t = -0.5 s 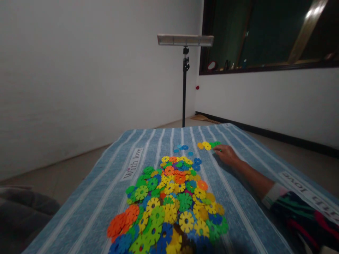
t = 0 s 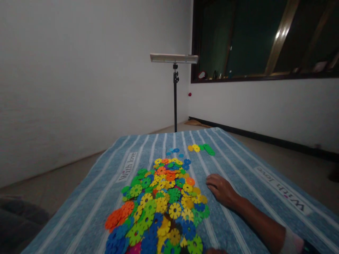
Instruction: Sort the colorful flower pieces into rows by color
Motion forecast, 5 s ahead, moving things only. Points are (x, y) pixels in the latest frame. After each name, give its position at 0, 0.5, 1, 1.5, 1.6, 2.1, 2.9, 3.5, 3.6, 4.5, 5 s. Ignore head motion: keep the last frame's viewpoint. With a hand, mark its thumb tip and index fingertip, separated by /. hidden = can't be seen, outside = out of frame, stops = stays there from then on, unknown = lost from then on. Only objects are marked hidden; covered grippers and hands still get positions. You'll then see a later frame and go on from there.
right hand: (209, 186)/(206, 189) (216, 198)/(209, 198) (220, 204)/(213, 203) (223, 208)/(216, 207) (223, 208)/(216, 207) (224, 211)/(217, 207) (226, 213)/(219, 210) (226, 215)/(221, 215) stops

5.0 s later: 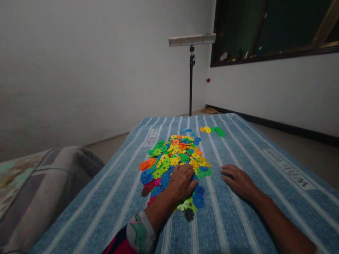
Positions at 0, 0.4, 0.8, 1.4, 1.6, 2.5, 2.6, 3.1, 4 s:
left hand: (196, 181)/(196, 177) (189, 177)/(191, 178) (186, 174)/(189, 175) (194, 178)/(192, 173) (193, 178)/(192, 173) (192, 178)/(191, 174) (191, 176)/(191, 174) (192, 172)/(191, 176) (186, 165)/(186, 170)
right hand: (224, 177)/(219, 178) (223, 177)/(219, 177) (224, 177)/(219, 177) (223, 176)/(219, 177) (224, 176)/(219, 177) (218, 176)/(215, 180) (216, 176)/(214, 181) (206, 179)/(203, 181) (195, 177)/(195, 172)

